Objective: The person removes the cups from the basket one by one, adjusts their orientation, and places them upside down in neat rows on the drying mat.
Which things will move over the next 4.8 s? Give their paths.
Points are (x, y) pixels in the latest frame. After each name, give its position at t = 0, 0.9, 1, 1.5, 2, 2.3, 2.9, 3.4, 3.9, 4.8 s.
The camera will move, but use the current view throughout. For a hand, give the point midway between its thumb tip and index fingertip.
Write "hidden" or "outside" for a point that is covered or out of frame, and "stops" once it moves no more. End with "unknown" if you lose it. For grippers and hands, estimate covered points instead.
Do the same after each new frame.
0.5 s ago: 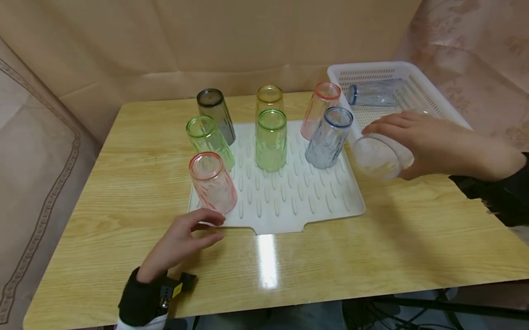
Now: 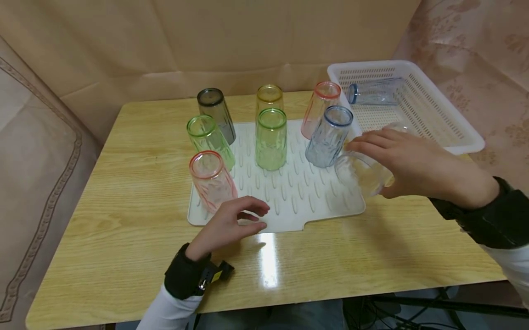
clear colorless glass: (372, 165) (323, 203) (318, 205) (299, 217) (290, 226) (290, 224) (287, 200) (283, 181) (275, 176) (279, 177)
left hand: (268, 218) (298, 176) (300, 174) (302, 173) (300, 184) (300, 181) (298, 164) (294, 154) (287, 153) (292, 158)
right hand: (365, 174) (320, 223) (317, 228) (293, 242) (287, 248) (286, 246) (311, 222) (331, 208) (337, 201) (340, 202)

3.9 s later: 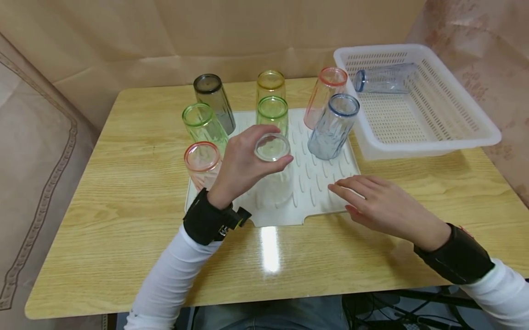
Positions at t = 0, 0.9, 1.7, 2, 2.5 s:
right hand: (339, 197) (342, 198) (354, 179) (368, 144) (384, 96)

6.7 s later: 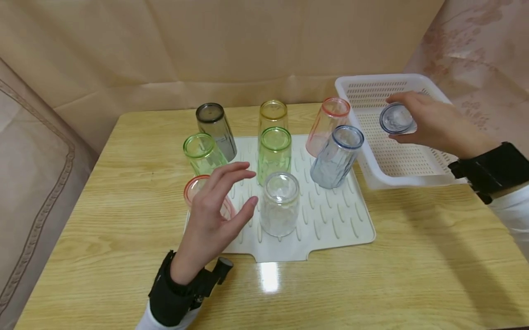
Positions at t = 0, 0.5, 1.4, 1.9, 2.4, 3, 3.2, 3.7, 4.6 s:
blue tinted glass: hidden (404, 125) (419, 151) (400, 176) (363, 200) (351, 200) stops

